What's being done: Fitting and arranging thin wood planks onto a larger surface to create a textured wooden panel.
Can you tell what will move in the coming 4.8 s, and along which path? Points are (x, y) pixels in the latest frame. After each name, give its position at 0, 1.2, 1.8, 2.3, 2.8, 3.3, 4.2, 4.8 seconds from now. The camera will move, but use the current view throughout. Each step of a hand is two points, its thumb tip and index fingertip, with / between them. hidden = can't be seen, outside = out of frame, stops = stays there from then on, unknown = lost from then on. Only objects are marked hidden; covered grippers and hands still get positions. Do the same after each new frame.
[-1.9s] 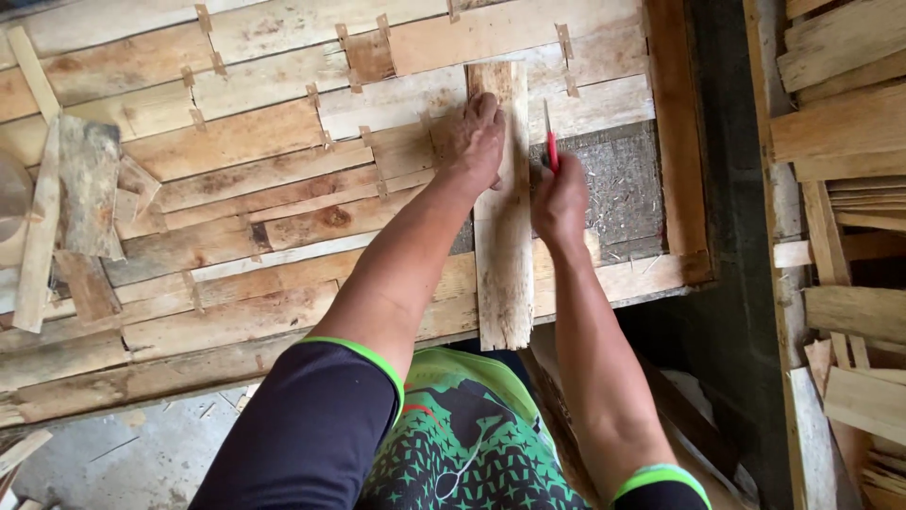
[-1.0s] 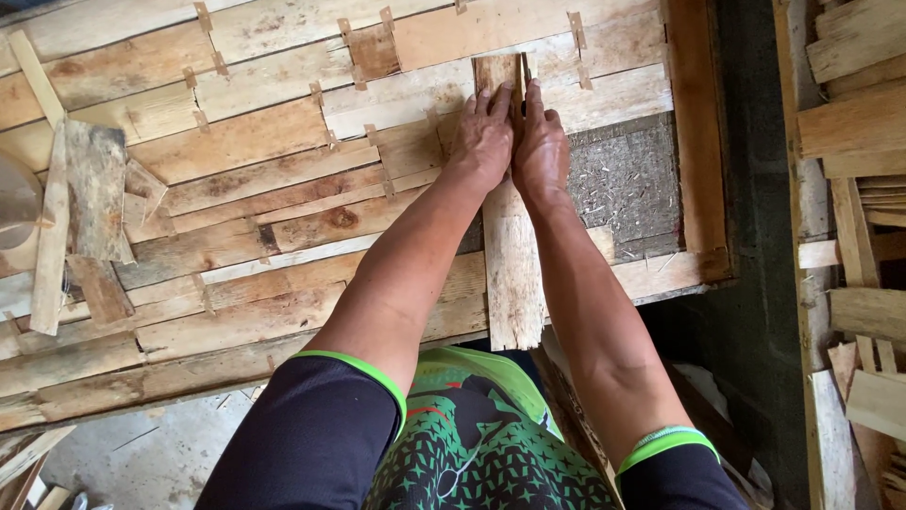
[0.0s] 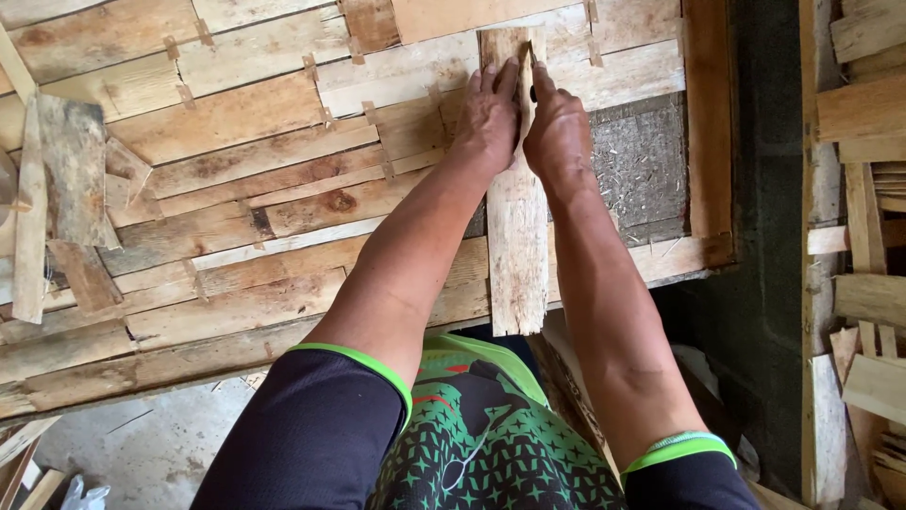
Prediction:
red utility knife: (532, 74) (541, 120) (540, 151) (543, 160) (542, 179) (547, 198) (570, 189) (542, 44)
left hand: (509, 157)/(510, 85) (506, 157)/(521, 61) (508, 154)/(519, 60) (503, 139)/(521, 61) (511, 153)/(522, 62) (513, 155)/(521, 60) (511, 150)/(521, 61) (511, 155)/(515, 75)
right hand: (556, 111)/(546, 66) (561, 168)/(544, 119) (563, 192)/(547, 149) (563, 214)/(549, 162) (560, 233)/(548, 182) (555, 253)/(549, 199) (581, 218)/(569, 172) (536, 82)/(556, 43)

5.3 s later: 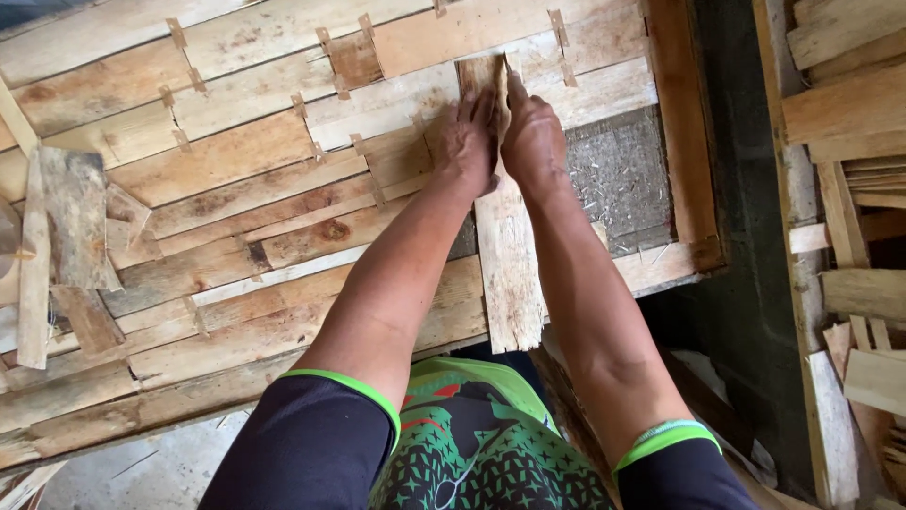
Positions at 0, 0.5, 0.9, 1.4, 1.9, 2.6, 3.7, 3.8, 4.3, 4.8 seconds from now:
red utility knife: (507, 82) (515, 148) (519, 209) (556, 250) (600, 167) (600, 188) stops
long thin wood plank: (504, 229) (504, 229) (504, 229) (504, 229) (504, 229) (501, 241) (499, 102) (495, 104) (506, 84) (506, 84)
short tan wood plank: (491, 136) (491, 136) (491, 136) (491, 136) (491, 136) (501, 131) (547, 181) (533, 181) (512, 183) (515, 181)
left hand: (495, 179)/(492, 100) (484, 164)/(495, 94) (490, 178)/(492, 93) (490, 173)/(494, 91) (495, 201)/(488, 151) (491, 318)/(478, 319) (494, 260)/(502, 253) (494, 260)/(497, 257) (492, 208)/(507, 171) (496, 202)/(513, 174)
right hand: (522, 118)/(521, 79) (536, 185)/(518, 140) (539, 248)/(526, 205) (557, 268)/(557, 226) (579, 196)/(603, 165) (487, 203)/(530, 175) (526, 258)/(567, 227) (516, 254)/(558, 221) (506, 234)/(530, 222) (501, 232)/(524, 225)

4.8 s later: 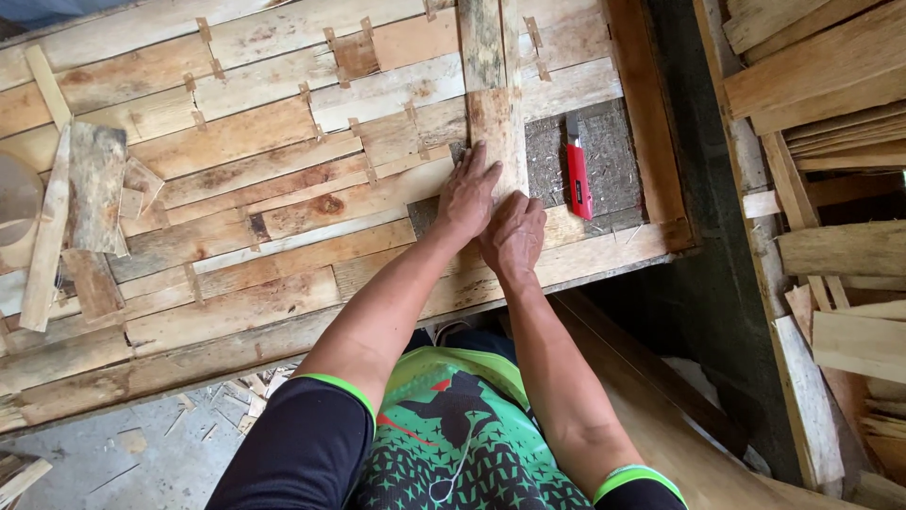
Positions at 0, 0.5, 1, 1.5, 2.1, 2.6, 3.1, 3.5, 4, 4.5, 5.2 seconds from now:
red utility knife: (578, 174) (578, 174) (578, 174) (578, 174) (578, 174) (578, 174) (578, 174) (578, 174) (574, 164) (549, 150) (511, 140)
left hand: (484, 188)/(500, 163) (482, 192)/(500, 163) (477, 188)/(501, 164) (493, 172)/(495, 156) (499, 161)/(484, 139) (496, 162)/(488, 140) (491, 169)/(492, 148) (490, 194)/(496, 155) (496, 205)/(495, 160) (486, 200)/(486, 195) (489, 215)/(484, 190)
right hand: (488, 214)/(510, 206) (483, 222)/(508, 210) (488, 217)/(508, 210) (480, 221)/(513, 208) (478, 232)/(519, 203) (481, 230)/(519, 200) (482, 230)/(517, 202) (483, 232)/(516, 203) (559, 185)/(566, 182) (555, 160)/(555, 148) (515, 171)/(524, 135)

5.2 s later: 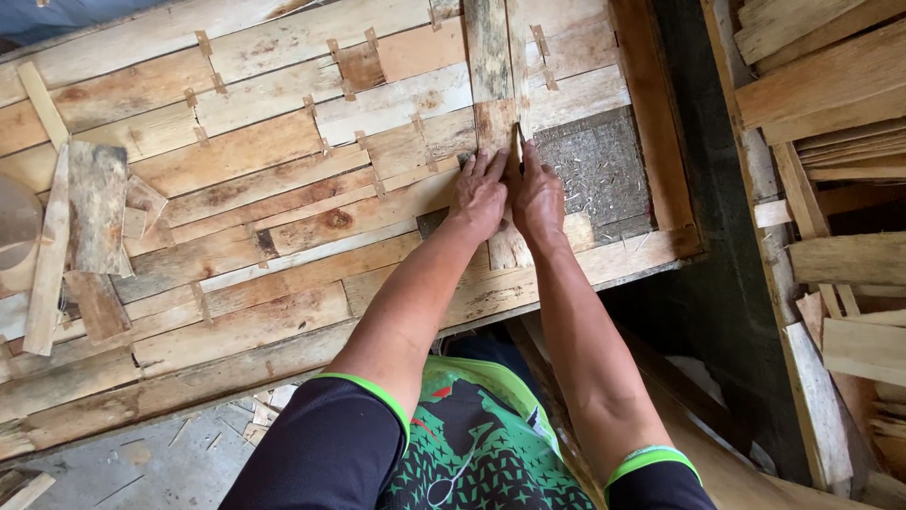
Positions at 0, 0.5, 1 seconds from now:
red utility knife: (521, 147) (519, 156) (523, 177)
left hand: (501, 226)/(495, 201) (494, 219)/(492, 207) (494, 205)/(492, 201)
right hand: (526, 180)/(534, 143) (529, 175)/(527, 148) (520, 192)/(531, 165)

